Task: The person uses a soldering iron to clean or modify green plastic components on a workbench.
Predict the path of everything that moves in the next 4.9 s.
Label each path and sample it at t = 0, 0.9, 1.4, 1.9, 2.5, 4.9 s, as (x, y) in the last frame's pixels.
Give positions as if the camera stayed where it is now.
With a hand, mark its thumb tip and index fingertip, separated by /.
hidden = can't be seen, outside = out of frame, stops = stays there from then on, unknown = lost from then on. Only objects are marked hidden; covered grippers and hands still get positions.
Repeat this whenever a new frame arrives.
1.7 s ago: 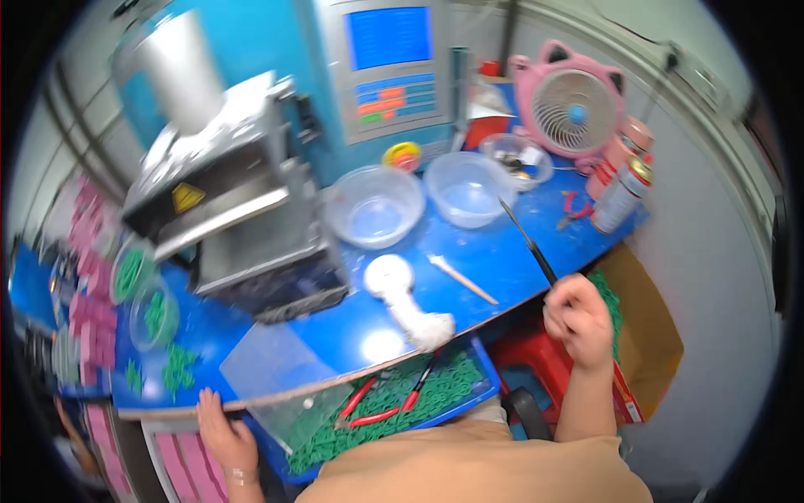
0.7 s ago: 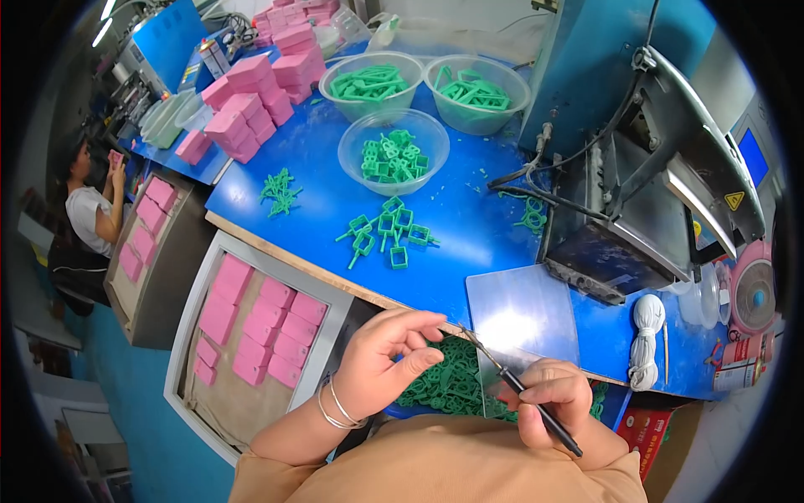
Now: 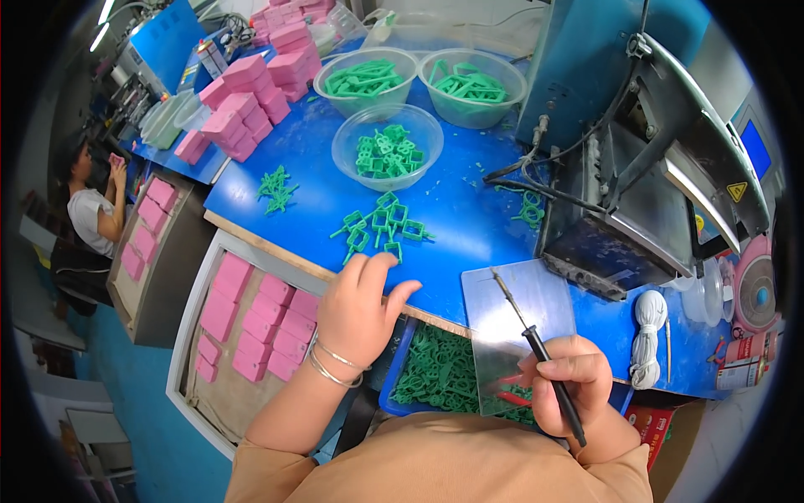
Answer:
black-handled soldering iron: (536, 345) (549, 287) (544, 263) (535, 263) (554, 283) hidden
green stemmed plastic frame: (393, 250) (472, 246) (493, 262) (497, 276) (470, 244) (473, 242)
left hand: (409, 285)/(387, 276) (439, 233)/(476, 225) (475, 264)/(494, 259) (485, 280)/(503, 268) (450, 246)/(473, 242) (460, 256)/(467, 235)
right hand: (530, 378)/(544, 362) (539, 323)/(535, 308) (511, 306)/(521, 281) (518, 299)/(517, 269) (541, 318)/(533, 292) unknown

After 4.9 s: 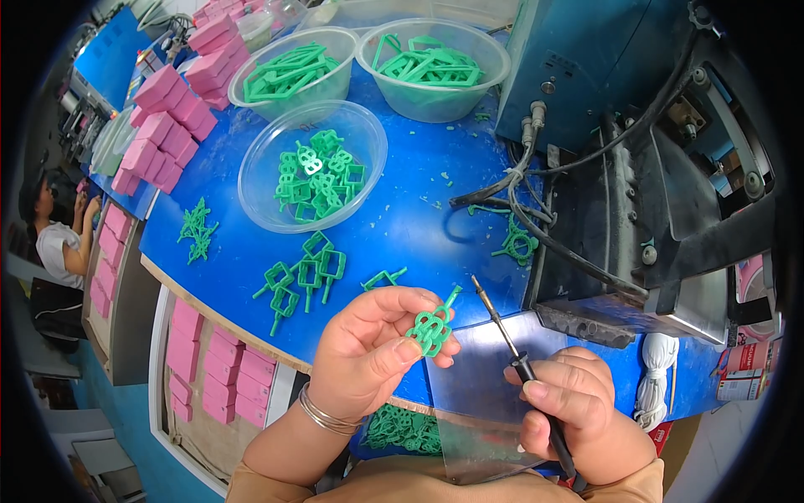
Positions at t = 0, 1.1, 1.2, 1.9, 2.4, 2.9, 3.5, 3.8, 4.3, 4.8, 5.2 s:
black-handled soldering iron: hidden (507, 393) (507, 393) (509, 392) (511, 392) (507, 389) (509, 390) (511, 390) (511, 390) (558, 384) (551, 381)
green stemmed plastic frame: (430, 331) (429, 328) (428, 328) (428, 328) (428, 327) (428, 327) (428, 327) (428, 327) (428, 327) (431, 327) (455, 322)

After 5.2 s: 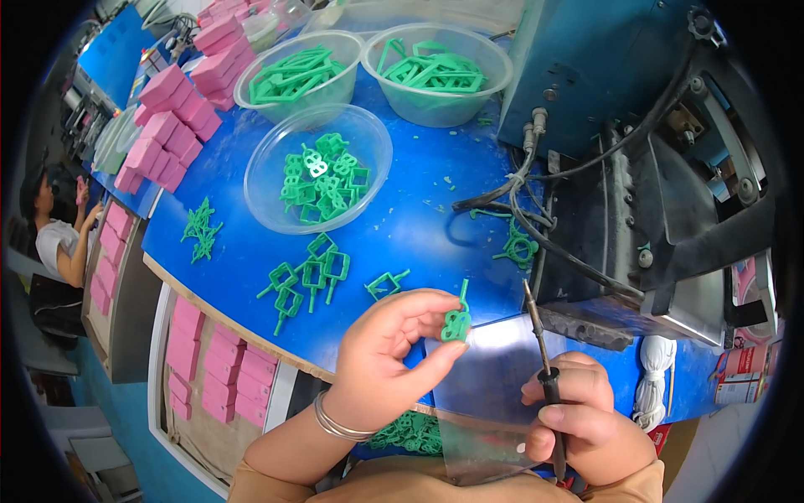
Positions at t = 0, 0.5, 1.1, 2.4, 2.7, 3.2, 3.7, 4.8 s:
black-handled soldering iron: (550, 381) (564, 354) (501, 356) (485, 412) (511, 413) (508, 344) (513, 335) (516, 338)
green stemmed plastic frame: (456, 323) (445, 339) (440, 390) (473, 480) (473, 497) hidden hidden hidden
green stemmed plastic frame: (383, 285) (383, 285) (383, 285) (383, 285) (383, 285) (383, 285) (456, 368) (463, 374)
left hand: (456, 352)/(446, 296) (449, 364)/(443, 315) (467, 407)/(458, 375) (456, 463)/(462, 454) (457, 473)/(476, 471) (321, 232)/(309, 203) (429, 369)/(450, 341) (449, 399)/(465, 351)
right hand: (518, 434)/(534, 412) (508, 409)/(515, 387) (478, 402)/(485, 385) (482, 444)/(486, 442) (485, 424)/(489, 421) (483, 376)/(483, 361) (474, 379)/(486, 355) (483, 374)/(494, 366)

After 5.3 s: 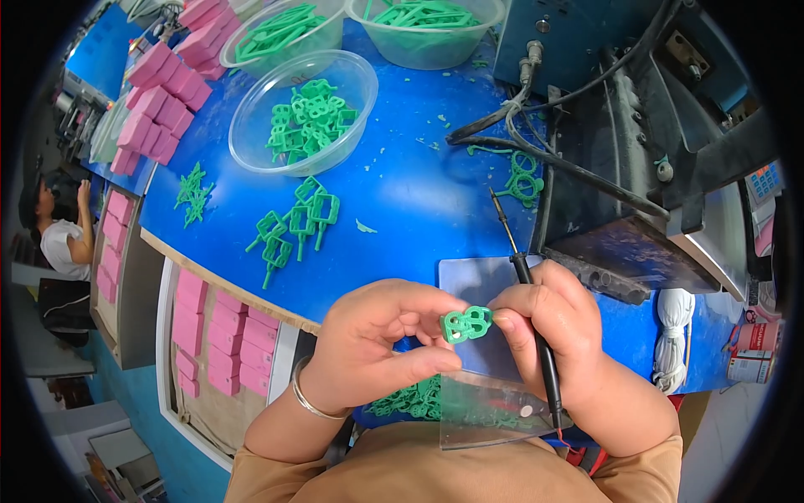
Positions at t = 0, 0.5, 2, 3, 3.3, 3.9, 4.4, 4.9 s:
black-handled soldering iron: (525, 279) (551, 309) (518, 329) (513, 350) stops
green stemmed plastic frame: (466, 324) (418, 269) (418, 281) (411, 274) stops
left hand: (454, 358)/(458, 309) (410, 281)/(415, 275) (408, 304)/(426, 232) (402, 298)/(413, 218) stops
right hand: (491, 316)/(501, 307) (537, 376)/(519, 320) (510, 372)/(526, 333) (508, 390)/(520, 353) stops

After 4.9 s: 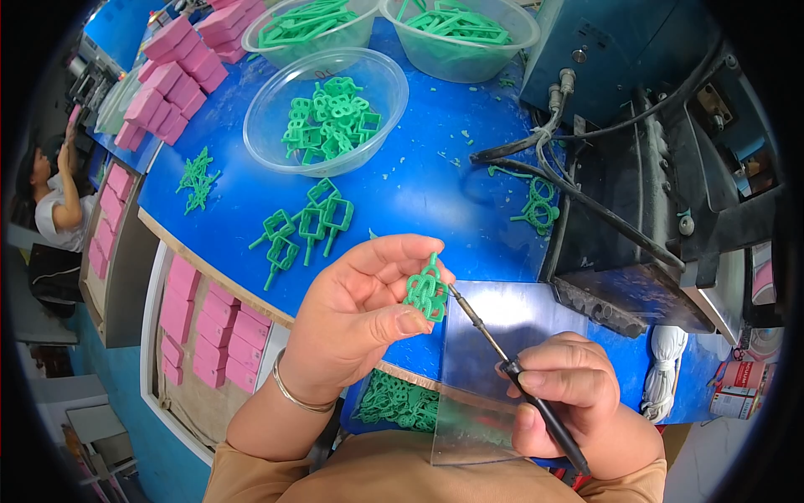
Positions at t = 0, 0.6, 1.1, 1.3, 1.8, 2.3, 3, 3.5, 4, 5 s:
black-handled soldering iron: (514, 372) (515, 370) (521, 374) (543, 369) (534, 358) (526, 351) (523, 374) (515, 368) stops
right hand: (505, 409)/(525, 377) (505, 406)/(522, 375) (511, 410)/(532, 377) (518, 415)/(546, 384) (511, 400)/(546, 374) (507, 390)/(535, 364) (510, 411)/(534, 386) (504, 401)/(526, 378) stops

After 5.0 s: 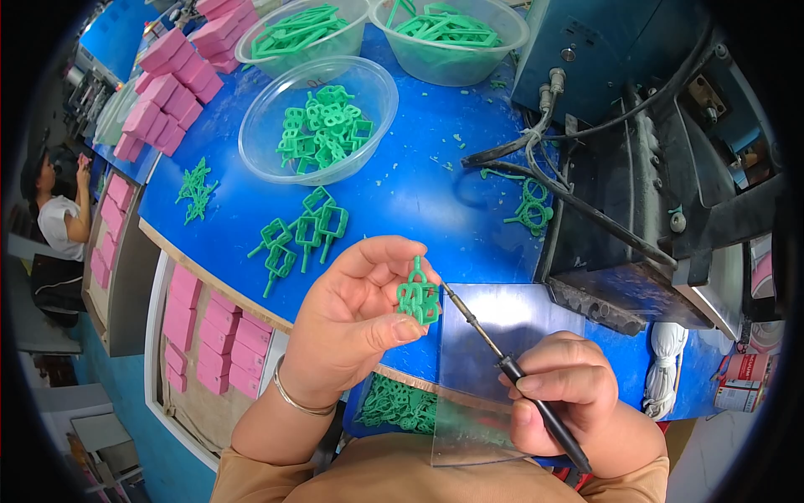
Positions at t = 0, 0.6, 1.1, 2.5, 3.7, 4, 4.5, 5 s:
black-handled soldering iron: (511, 370) (534, 377) (541, 312) (479, 324) hidden hidden hidden hidden
green stemmed plastic frame: (418, 299) (418, 299) (445, 348) (415, 313) hidden hidden hidden hidden
left hand: (414, 330)/(411, 238) (412, 330)/(412, 239) (425, 354)/(449, 278) (407, 312)/(408, 262) (403, 282)/(398, 230) (405, 262)/(405, 221) (428, 248)/(417, 210) (430, 236)/(420, 202)
right hand: (501, 403)/(522, 380) (504, 417)/(526, 390) (493, 355)/(500, 318) (459, 346)/(477, 333) (429, 295)/(441, 283) (444, 297)/(453, 287) (452, 298)/(468, 285) (466, 301)/(482, 290)

